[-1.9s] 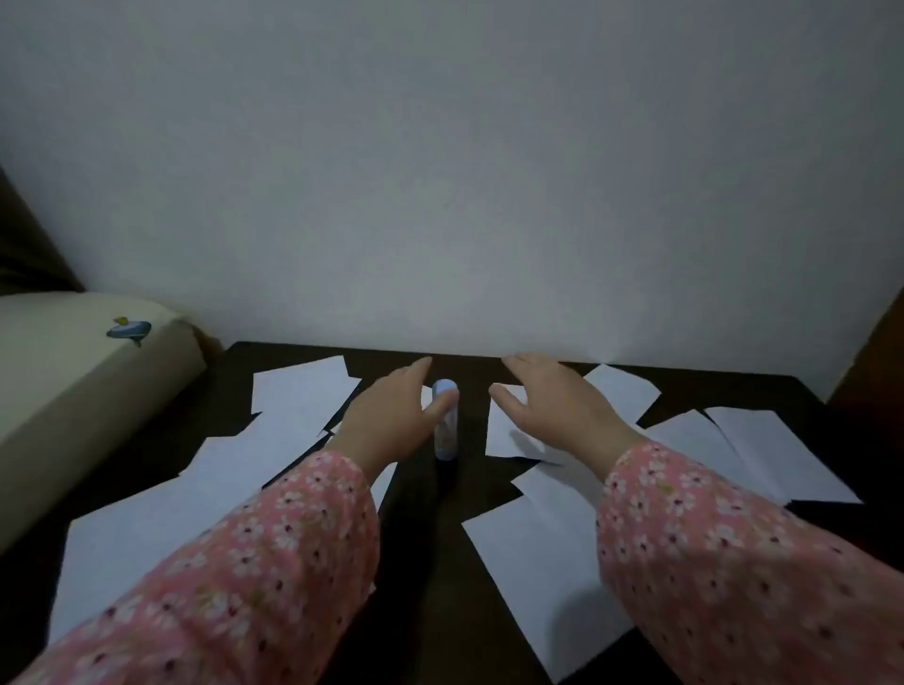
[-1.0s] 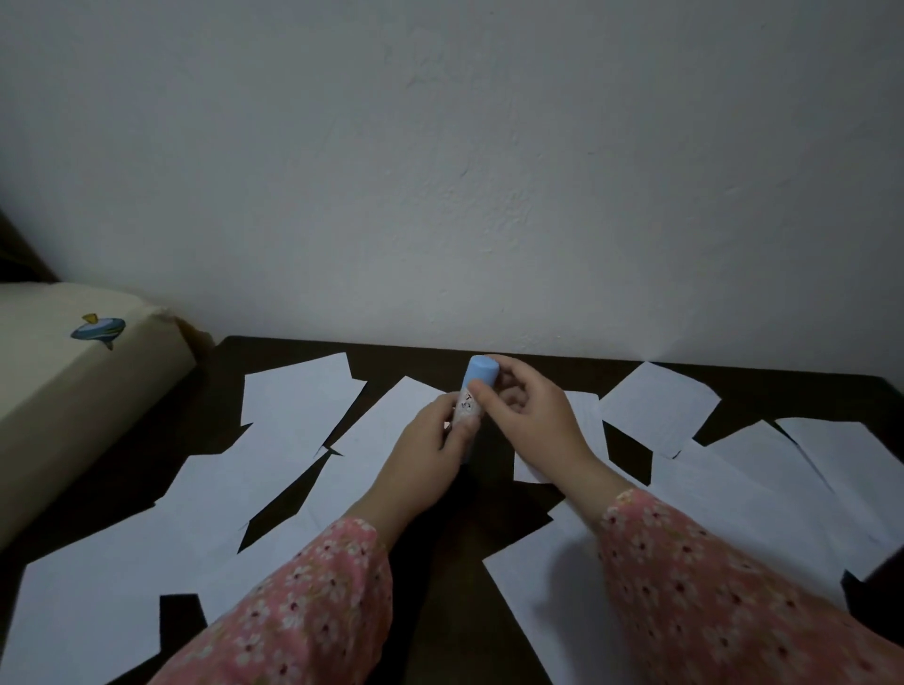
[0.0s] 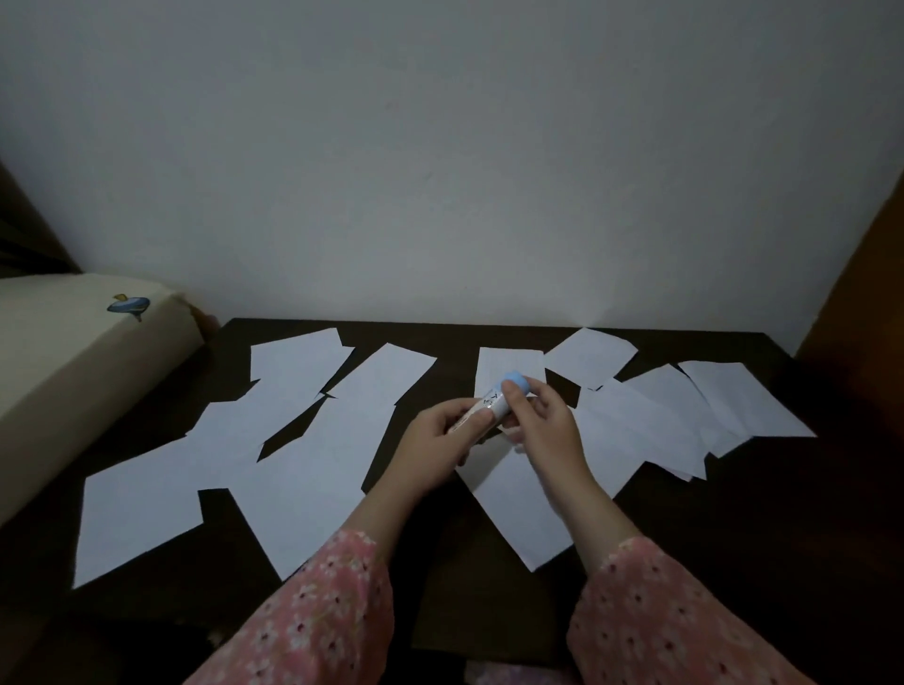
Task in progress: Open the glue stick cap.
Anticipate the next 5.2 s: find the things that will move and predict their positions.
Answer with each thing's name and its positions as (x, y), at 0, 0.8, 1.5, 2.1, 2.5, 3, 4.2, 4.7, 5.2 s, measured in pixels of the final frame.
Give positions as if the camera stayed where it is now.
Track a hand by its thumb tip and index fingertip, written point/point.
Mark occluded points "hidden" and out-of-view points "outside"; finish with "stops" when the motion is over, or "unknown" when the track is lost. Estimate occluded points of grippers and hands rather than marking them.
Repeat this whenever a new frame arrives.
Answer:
glue stick with panda label: (483, 411) (481, 400) (476, 411) (475, 416) (481, 417) (475, 423) (435, 400) (416, 380) (422, 380)
blue glue stick cap: (516, 384) (513, 378) (518, 395) (517, 398) (518, 398) (516, 401) (508, 398) (459, 406) (455, 407)
left hand: (491, 405)/(499, 401) (488, 393)/(498, 401) (492, 400)/(500, 413) (493, 405)/(498, 406) (486, 398)/(495, 424) (481, 399)/(484, 436) (432, 386)/(441, 406) (413, 370)/(420, 375) (419, 372)/(429, 379)
right hand: (507, 379)/(510, 374) (501, 368)/(492, 393) (498, 378)/(492, 397) (501, 380)/(497, 405) (503, 383)/(499, 405) (502, 384)/(495, 402) (491, 385)/(496, 389) (449, 417)/(448, 385) (456, 390)/(465, 362)

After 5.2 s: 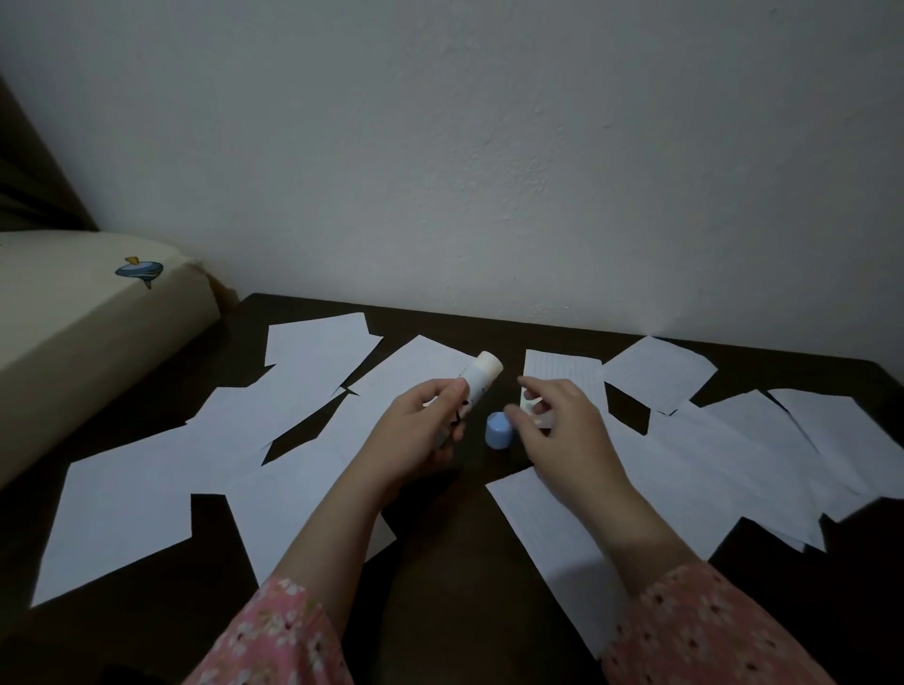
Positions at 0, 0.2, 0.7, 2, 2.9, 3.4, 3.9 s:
glue stick with panda label: (468, 390) (505, 405) (571, 423) (571, 417) (577, 409) (577, 410) (567, 411)
left hand: (462, 378)/(472, 387) (497, 382)/(515, 406) (542, 431)/(559, 445) (534, 432)/(538, 454) (534, 427)/(539, 433) (538, 441)/(535, 431) (534, 445)/(530, 434)
right hand: (505, 403)/(516, 368) (539, 394)/(522, 389) (592, 407)/(568, 404) (594, 405)/(570, 392) (599, 398)/(582, 383) (600, 403)/(579, 382) (586, 402)/(569, 385)

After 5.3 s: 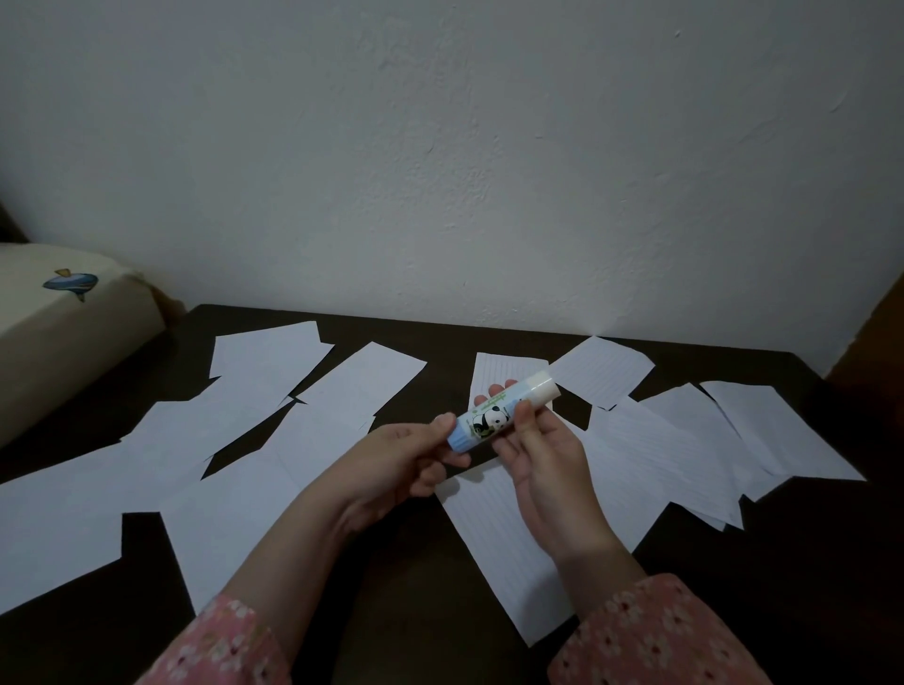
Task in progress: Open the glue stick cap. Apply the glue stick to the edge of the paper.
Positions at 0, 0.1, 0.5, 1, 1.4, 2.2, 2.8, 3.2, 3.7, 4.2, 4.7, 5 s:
glue stick with panda label: (501, 412) (499, 414) (498, 416) (498, 414) (502, 409) (494, 415) (394, 385) (346, 394) (365, 385) (286, 407) stops
white paper piece: (316, 441) (316, 441) (316, 441) (316, 441) (316, 441) (316, 441) (316, 441) (282, 447) (371, 472) (345, 490) (350, 498) (357, 501)
white paper piece: (233, 525) (233, 525) (233, 525) (233, 525) (233, 525) (233, 525) (233, 525) (215, 533) (272, 532) (283, 558) (276, 534) (259, 520)
white paper piece: (363, 377) (363, 377) (363, 377) (363, 377) (363, 377) (363, 377) (363, 377) (363, 377) (378, 386) (388, 388) stops
lined white paper piece: (513, 544) (513, 544) (513, 544) (513, 544) (513, 544) (513, 544) (520, 546) (528, 553) (546, 555) (574, 588) stops
left hand: (457, 419)/(472, 446) (460, 434)/(470, 436) (456, 424)/(470, 448) (450, 418)/(469, 444) (452, 411)/(469, 436) (461, 440)/(466, 449) (385, 407)/(388, 419) (346, 412)/(329, 428) (363, 407)/(368, 412) (334, 457)/(306, 439) (312, 476)/(291, 433) (294, 474)/(281, 432)
right hand: (520, 401)/(502, 384) (516, 402)/(500, 384) (514, 403)/(498, 386) (513, 402)/(500, 386) (515, 401)/(503, 388) (509, 405)/(488, 390) (448, 465)/(457, 425) (462, 482)/(460, 445) (459, 461)/(457, 428) (377, 492)/(379, 454) (372, 505)/(385, 465) (405, 488)/(422, 461)

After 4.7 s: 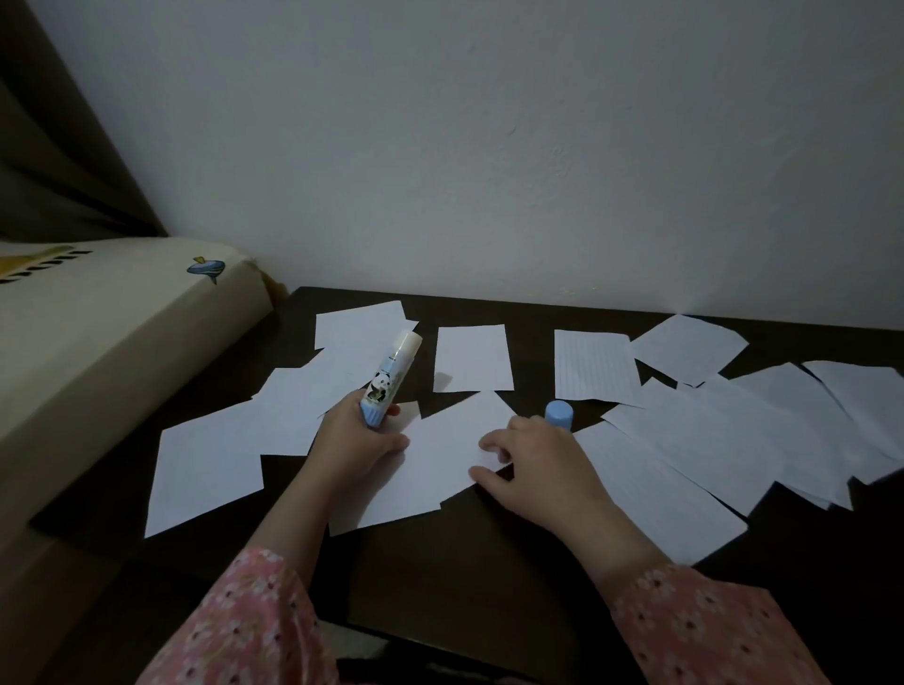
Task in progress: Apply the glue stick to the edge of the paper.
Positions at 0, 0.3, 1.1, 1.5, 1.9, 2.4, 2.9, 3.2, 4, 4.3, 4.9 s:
glue stick with panda label: (390, 377) (384, 374) (438, 371) (474, 412) (504, 422) (532, 439) (483, 423) (445, 418) (385, 377) (454, 372) (538, 382)
white paper piece: (463, 439) (467, 444) (490, 445) (507, 453) (503, 454) (491, 452) (502, 451) (493, 449) (492, 443) (496, 449) (510, 448)
white paper piece: (386, 477) (370, 466) (358, 454) stops
left hand: (409, 434)/(389, 396) (394, 431)/(380, 395) (443, 386)/(434, 394) (482, 418)/(460, 388) (507, 414)/(495, 371) (539, 439)/(533, 386) (488, 432)/(486, 376) (451, 422)/(445, 370) (367, 367)/(364, 352) (473, 384)/(429, 342) (545, 397)/(535, 342)
right hand: (465, 461)/(473, 428) (493, 448)/(506, 427) (545, 445)/(536, 417) (541, 462)/(539, 434) (539, 474)/(536, 441) (541, 478)/(539, 443) (539, 478)/(536, 441) (539, 478)/(536, 439) (539, 476)/(538, 438) (535, 481)/(535, 445) (536, 484)/(536, 446)

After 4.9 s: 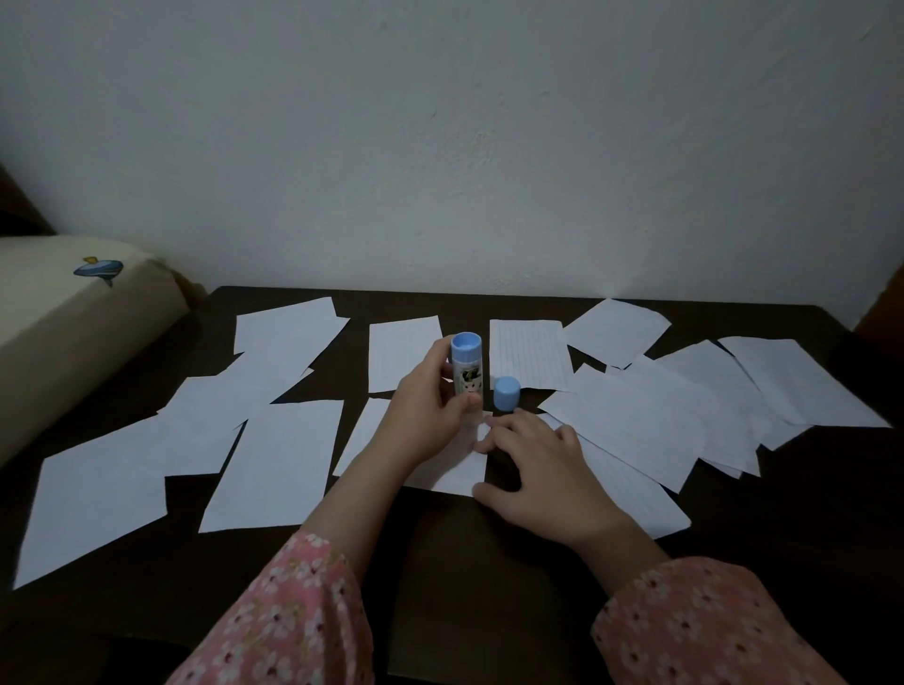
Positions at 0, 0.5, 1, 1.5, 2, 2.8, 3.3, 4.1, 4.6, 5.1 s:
glue stick with panda label: (468, 374) (435, 369) (381, 365) (305, 355) (341, 366) (402, 394) (441, 437) (404, 425) (363, 415) (384, 368)
left hand: (474, 390)/(463, 333) (440, 388)/(425, 321) (389, 381)/(374, 319) (315, 357)/(278, 339) (353, 368)/(322, 336) (418, 401)/(397, 351) (455, 455)/(446, 387) (411, 450)/(414, 385) (378, 433)/(374, 379) (401, 366)/(373, 338)
right hand: (467, 480)/(468, 440) (468, 477)/(466, 435) (466, 478)/(467, 437) (464, 477)/(464, 436) (451, 455)/(458, 419) (454, 454)/(459, 435) (463, 478)/(460, 437) (462, 478)/(461, 441) (461, 479)/(463, 440) (451, 448)/(450, 407)

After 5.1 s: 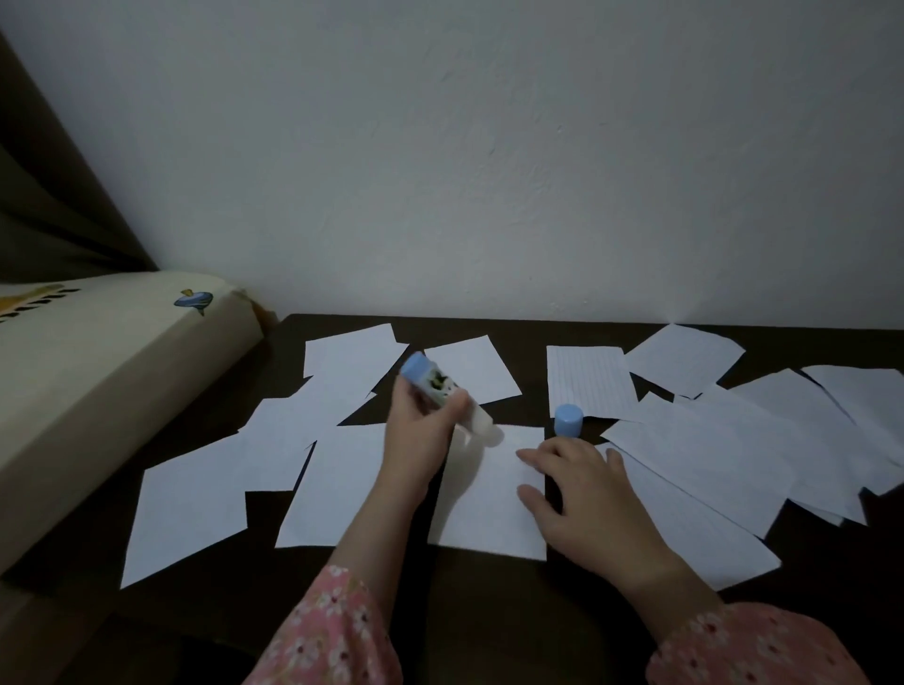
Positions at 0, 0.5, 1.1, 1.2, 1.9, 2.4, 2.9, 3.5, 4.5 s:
glue stick with panda label: (446, 394) (517, 391) (487, 390) (478, 390) (393, 376) (427, 376) (423, 382) (427, 391) (428, 392)
white paper piece: (490, 490) (500, 499) (492, 494) (490, 495) (492, 494) (508, 494) (519, 496) (505, 493) (493, 489)
lined white paper piece: (699, 525) (699, 525) (699, 525) (699, 525) (699, 525) (699, 525) (699, 525) (699, 525) (634, 506)
left hand: (464, 392)/(436, 365) (536, 401)/(520, 367) (503, 403)/(489, 359) (496, 404)/(482, 360) (390, 357)/(383, 356) (427, 388)/(420, 382) (441, 398)/(418, 375) (444, 407)/(399, 368) (503, 485)/(476, 450)
right hand: (514, 477)/(512, 435) (529, 473)/(529, 430) (530, 475)/(529, 432) (530, 475)/(529, 432) (528, 476)/(529, 433) (530, 483)/(531, 431) (511, 484)/(527, 440) (515, 494)/(512, 446) (607, 489)/(615, 449)

